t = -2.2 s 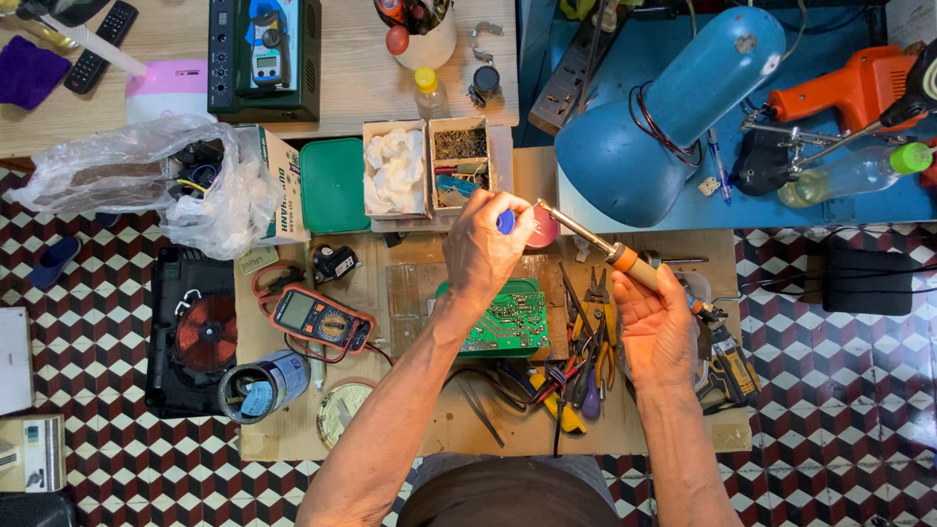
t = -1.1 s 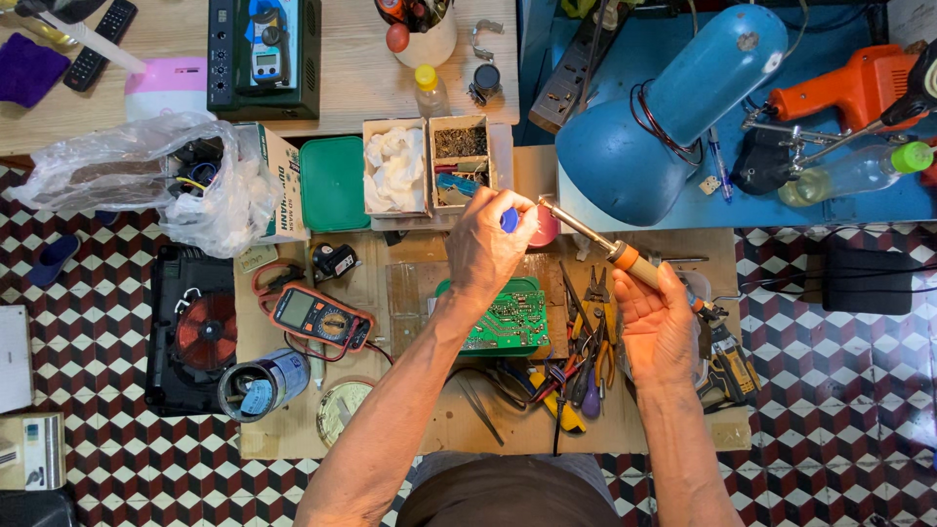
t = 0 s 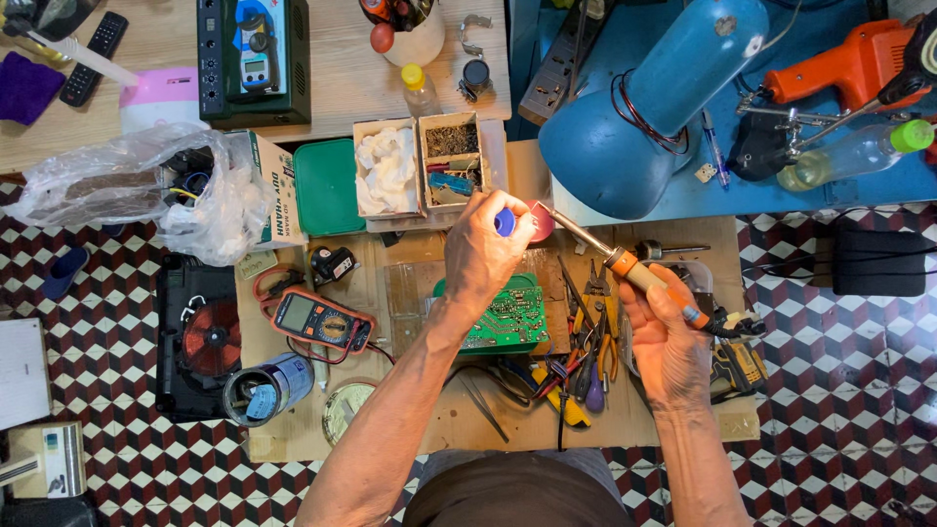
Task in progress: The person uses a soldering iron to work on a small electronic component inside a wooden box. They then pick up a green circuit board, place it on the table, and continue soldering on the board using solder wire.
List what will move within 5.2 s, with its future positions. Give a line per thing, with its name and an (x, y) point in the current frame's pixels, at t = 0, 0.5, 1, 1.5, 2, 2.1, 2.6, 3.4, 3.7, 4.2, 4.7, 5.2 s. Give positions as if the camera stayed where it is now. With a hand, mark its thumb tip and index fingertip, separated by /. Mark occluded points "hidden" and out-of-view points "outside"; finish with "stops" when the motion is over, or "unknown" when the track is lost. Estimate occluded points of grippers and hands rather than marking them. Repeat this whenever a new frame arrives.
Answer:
orange-handled soldering iron: (625, 265) (626, 268) (625, 269) (620, 272) (641, 261) (646, 259) (649, 256) (636, 263) stops
blue solder wire spool: (505, 222) (508, 223) (506, 222) (501, 224) (493, 230) (491, 231) (502, 230) (513, 233) stops
left hand: (530, 218)/(519, 213) (533, 218)/(521, 214) (534, 220)/(521, 217) (526, 220)/(515, 217) (518, 224)/(509, 223) (518, 225)/(509, 224) (529, 228)/(519, 224) (538, 234)/(529, 231) (532, 234)/(527, 226) (531, 235)/(527, 226) (531, 237)/(528, 227) (527, 240)/(520, 230)
right hand: (657, 293)/(654, 269) (655, 298)/(652, 272) (656, 303)/(652, 274) (648, 308)/(649, 281) (679, 284)/(674, 268) (677, 282)/(681, 266) (693, 250)/(687, 259) (674, 252)/(664, 263) stops

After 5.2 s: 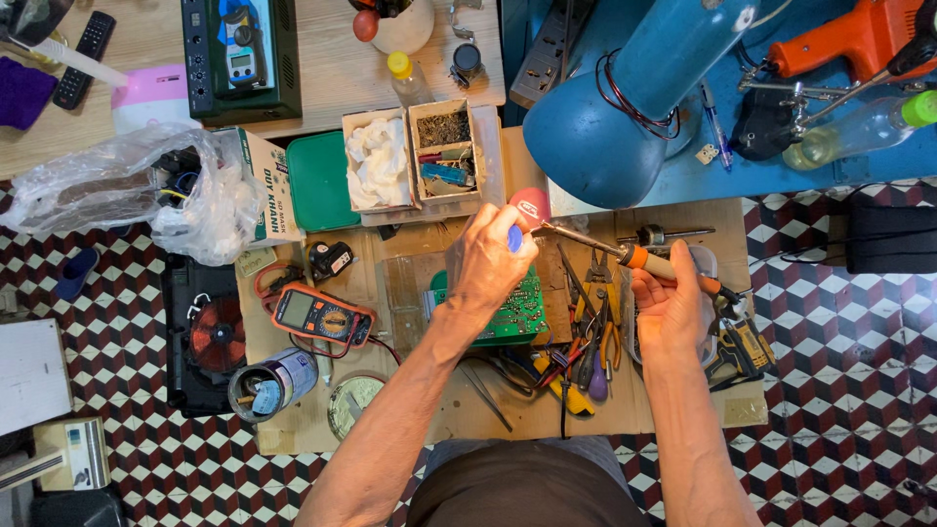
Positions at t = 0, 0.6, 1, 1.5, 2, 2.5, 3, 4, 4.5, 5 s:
orange-handled soldering iron: (637, 258) (655, 260) (659, 263) (656, 269) (622, 266) (577, 260) (528, 262) (632, 294) (691, 287) (733, 266)
blue solder wire spool: (514, 237) (425, 287) (379, 315) (371, 331) (377, 333) (393, 349) (411, 339) hidden hidden (430, 346)
small wooden compartment box: (444, 149) (444, 149) (444, 149) (444, 149) (444, 149) (444, 149) (444, 149) (455, 136) (451, 139) (507, 172)
left hand: (528, 238)/(520, 228) (451, 277)/(443, 278) (406, 303)/(402, 295) (397, 325)/(393, 307) (404, 330)/(402, 310) (418, 346)/(395, 329) (429, 343)/(413, 317) (457, 170)/(460, 170) (451, 169)/(459, 167) (489, 214)/(493, 209)
right hand: (683, 246)/(668, 255) (699, 251)/(685, 259) (700, 257)/(687, 265) (694, 263)/(680, 267) (662, 277)/(664, 281) (610, 282)/(622, 275) (560, 287)/(569, 271) (666, 328)/(672, 316) (737, 324)/(737, 311) (781, 296)/(783, 279)

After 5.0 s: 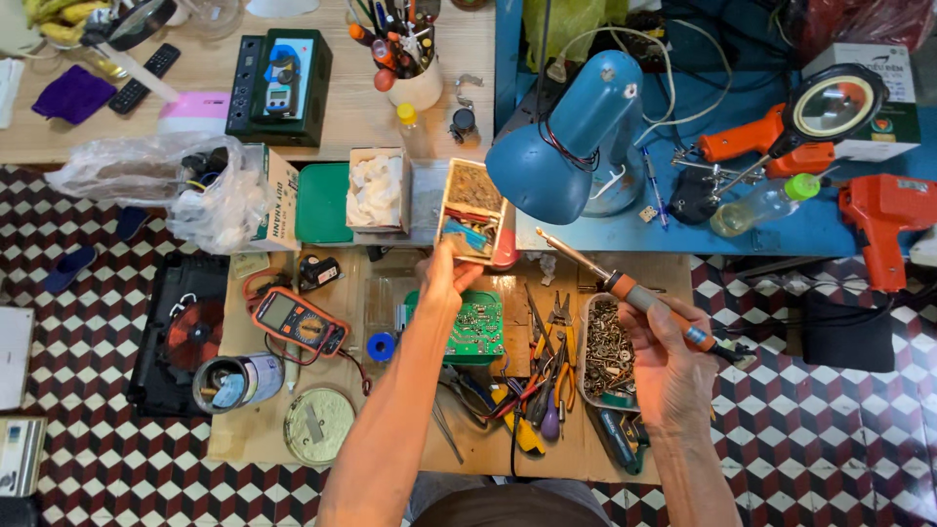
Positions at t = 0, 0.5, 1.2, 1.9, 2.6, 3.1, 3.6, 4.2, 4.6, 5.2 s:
orange-handled soldering iron: (625, 287) (601, 281) (583, 275) stops
small wooden compartment box: (473, 211) (524, 268) stops
left hand: (454, 244)/(460, 242) (488, 293)/(473, 285) (484, 295)/(479, 285) stops
right hand: (657, 311)/(665, 302) (623, 303)/(636, 287) (595, 290)/(603, 276) (599, 291)/(608, 276) stops

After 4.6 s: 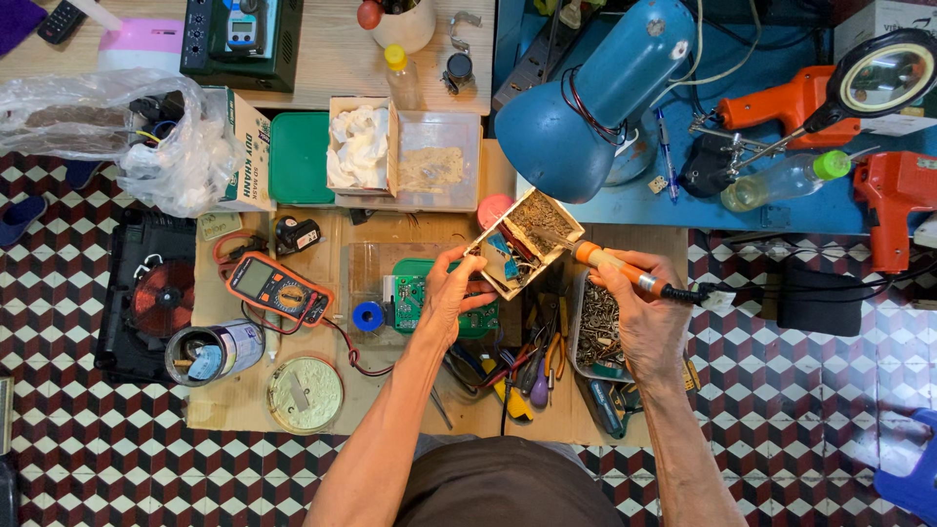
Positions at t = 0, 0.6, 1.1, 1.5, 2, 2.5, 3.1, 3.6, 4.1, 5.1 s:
orange-handled soldering iron: (590, 255) (591, 258) (615, 265) (620, 264) (608, 254) (584, 252) (577, 240) (582, 235) (548, 225) (513, 222)
small wooden compartment box: (524, 242) (523, 239) (520, 235) (521, 235) (522, 237) (497, 221) (449, 178) (442, 156) stops
left hand: (480, 261)/(472, 251) (480, 259)/(472, 248) (477, 259)/(470, 249) (479, 261)/(470, 249) (480, 263)/(469, 251) (458, 253)/(453, 245) (426, 215)/(433, 218) (432, 194)/(437, 198) (527, 250)/(534, 235) (524, 224)/(527, 218)
right hand: (607, 270)/(616, 257) (609, 272)/(619, 259) (642, 289)/(653, 271) (645, 290)/(655, 270) (628, 268)/(635, 257) (617, 271)/(615, 259) (610, 261)/(603, 250) (614, 255)/(607, 246) (585, 246)/(586, 241) (630, 284)/(631, 273)

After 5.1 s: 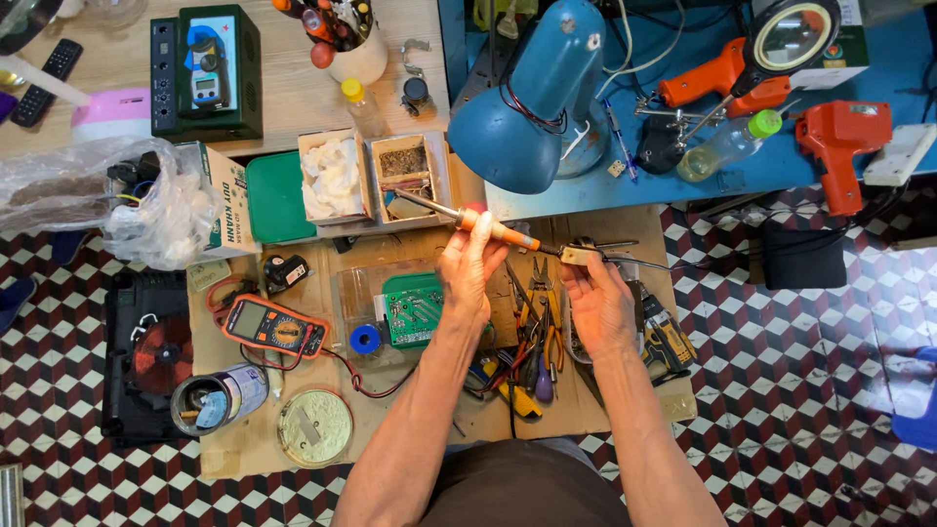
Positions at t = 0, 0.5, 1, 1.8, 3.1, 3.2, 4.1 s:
orange-handled soldering iron: (474, 222) (498, 227) (508, 230) (534, 239) (541, 255) (542, 256) (552, 265)
left hand: (484, 222)/(486, 216) (507, 226)/(505, 226) (514, 234)/(519, 230) (533, 246)/(538, 231) (542, 263)/(548, 250) (543, 265)/(546, 252) (548, 279)/(554, 252)
right hand: (593, 260)/(594, 250) (599, 258)/(591, 254) (608, 261)/(602, 259) (619, 270)/(608, 270) (655, 325)/(656, 294) (656, 326)/(657, 296) (650, 328)/(648, 301)

